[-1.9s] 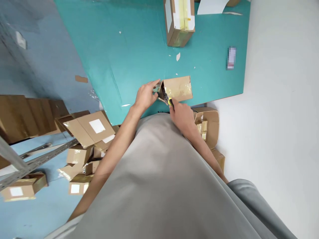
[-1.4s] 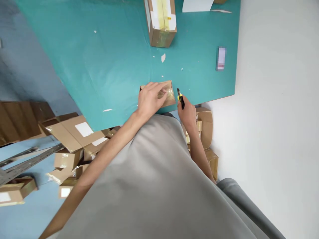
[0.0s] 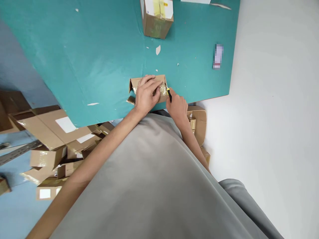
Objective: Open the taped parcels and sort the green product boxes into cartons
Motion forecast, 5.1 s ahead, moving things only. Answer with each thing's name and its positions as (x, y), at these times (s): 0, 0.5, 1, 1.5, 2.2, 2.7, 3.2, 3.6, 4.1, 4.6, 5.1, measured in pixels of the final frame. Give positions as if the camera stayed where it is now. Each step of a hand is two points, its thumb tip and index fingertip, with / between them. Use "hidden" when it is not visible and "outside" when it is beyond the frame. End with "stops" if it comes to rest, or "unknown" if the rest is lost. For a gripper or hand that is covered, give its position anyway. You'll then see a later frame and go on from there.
black and yellow utility knife: (169, 95) (170, 100) (170, 102) (184, 92) stops
left hand: (161, 88)/(165, 81) (164, 89)/(166, 83) (161, 90)/(166, 84) (161, 89)/(162, 85) (163, 84)/(162, 81) (163, 87)/(162, 81) (167, 92)/(166, 82) (169, 94)/(166, 83) (168, 94)/(167, 85) (168, 94)/(167, 86) (160, 90)/(158, 84)
right hand: (166, 97)/(170, 89) (170, 102)/(170, 98) (167, 107)/(171, 105) (182, 94)/(185, 89) (166, 89)/(161, 86) (164, 91)/(161, 90) (167, 91)/(163, 94) (165, 92)/(162, 91) (168, 90)/(165, 92) (167, 93)/(163, 94) (166, 94)/(163, 92)

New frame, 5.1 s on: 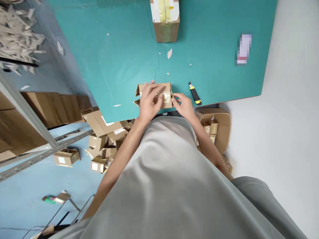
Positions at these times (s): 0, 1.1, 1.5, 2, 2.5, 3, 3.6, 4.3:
small brown cardboard parcel: (155, 96) (152, 93) (148, 89) (149, 91) (152, 92) (150, 90) (148, 88) (150, 93)
clear bubble wrap: hidden hidden hidden hidden hidden (142, 93) (142, 93) (152, 91)
left hand: (161, 93)/(161, 87) (139, 95)/(139, 93) (140, 95)/(139, 97) (141, 95)/(140, 99) unknown
right hand: (171, 96)/(170, 95) (169, 88)/(170, 85) (170, 84)/(172, 83) (167, 85)/(173, 77) (164, 85)/(167, 78) (164, 87)/(167, 75) (160, 73)/(161, 69) (162, 93)/(161, 90)

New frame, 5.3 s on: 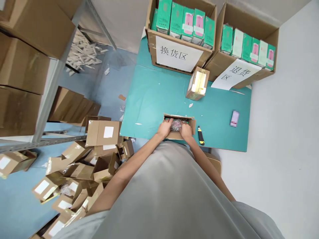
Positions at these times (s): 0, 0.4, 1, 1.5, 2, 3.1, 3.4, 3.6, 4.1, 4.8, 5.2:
clear bubble wrap: (176, 125) (177, 123) (166, 94) (166, 103) (160, 100) stops
green product box with pink picture: hidden hidden (173, 124) (173, 124) (176, 123) (181, 109) (181, 107) (179, 108) (170, 111) (163, 111) (176, 111)
left hand: (168, 125)/(173, 121) (171, 121)/(174, 119) (162, 97)/(165, 92) (158, 109)/(161, 105) (169, 124)/(173, 124) (166, 96)/(160, 88) (169, 97)/(164, 93) (168, 99)/(165, 95) (161, 106)/(161, 100) (158, 111)/(163, 107) (172, 109)/(168, 103)
right hand: (181, 127)/(181, 123) (179, 122)/(177, 122) (167, 95)/(166, 94) (178, 111)/(176, 106) (182, 125)/(181, 122) (187, 122)/(189, 111) (183, 120)/(185, 112) (181, 122)/(181, 115) (174, 124)/(171, 122) (174, 127)/(173, 124) (176, 128)/(181, 121)

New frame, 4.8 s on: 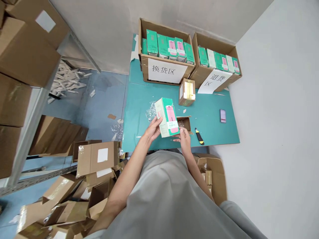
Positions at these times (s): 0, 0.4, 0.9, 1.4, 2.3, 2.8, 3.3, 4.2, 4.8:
green product box with pink picture: (167, 118) (177, 116) (189, 113) (188, 114) (187, 116) (190, 116) (191, 116) (191, 117) (189, 119)
left hand: (164, 117)/(165, 114) (174, 114)/(168, 110) (184, 117)/(185, 118) (186, 120)/(176, 115) (184, 120)/(182, 118) (190, 121)/(181, 117) (183, 121)/(176, 118) (193, 123)/(181, 118) (188, 123)/(187, 122)
right hand: (179, 129)/(176, 127) (181, 130)/(183, 124) (197, 125)/(189, 124) (195, 130)/(196, 122) (197, 126)/(193, 126) (192, 132)/(194, 125) (200, 128)/(197, 125) (191, 132)/(194, 125) (197, 126)/(192, 127)

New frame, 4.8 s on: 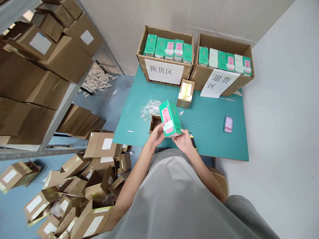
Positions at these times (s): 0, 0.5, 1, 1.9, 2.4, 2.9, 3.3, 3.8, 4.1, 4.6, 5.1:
green product box with pink picture: (170, 119) (170, 118) (171, 119) (173, 118) (174, 118) (174, 118) (174, 118) (175, 117) (175, 118) stops
left hand: (165, 123)/(169, 123) (170, 124)/(163, 117) (163, 121)/(168, 121) (165, 121)/(161, 117) (165, 124)/(163, 118) (165, 124)/(163, 118) (164, 122)/(163, 119) (166, 123)/(164, 118) stops
right hand: (179, 128)/(175, 129) (169, 134)/(173, 127) (181, 129)/(178, 128) (174, 132)/(179, 124) (177, 130)/(180, 124) (178, 130)/(180, 124) (178, 129)/(180, 124) (178, 130)/(181, 124) (179, 129)/(181, 124) stops

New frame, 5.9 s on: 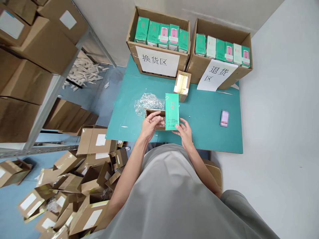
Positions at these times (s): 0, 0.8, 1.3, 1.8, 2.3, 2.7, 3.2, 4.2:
green product box with pink picture: (172, 112) (167, 113) (170, 112) (164, 110) (163, 101) (170, 92) (181, 85) (254, 36)
left hand: (161, 117)/(160, 113) (165, 119)/(165, 112) (172, 120)/(162, 109) (157, 110)/(160, 110) (156, 102)/(156, 104) (163, 94)/(161, 95) (178, 89)/(174, 90) (245, 54)/(248, 46)
right hand: (176, 125)/(178, 119) (177, 124)/(174, 121) (166, 130)/(172, 121) (175, 121)/(169, 117) (168, 111)/(167, 108) (172, 101)/(173, 101) (181, 95)/(183, 92) (259, 47)/(253, 51)

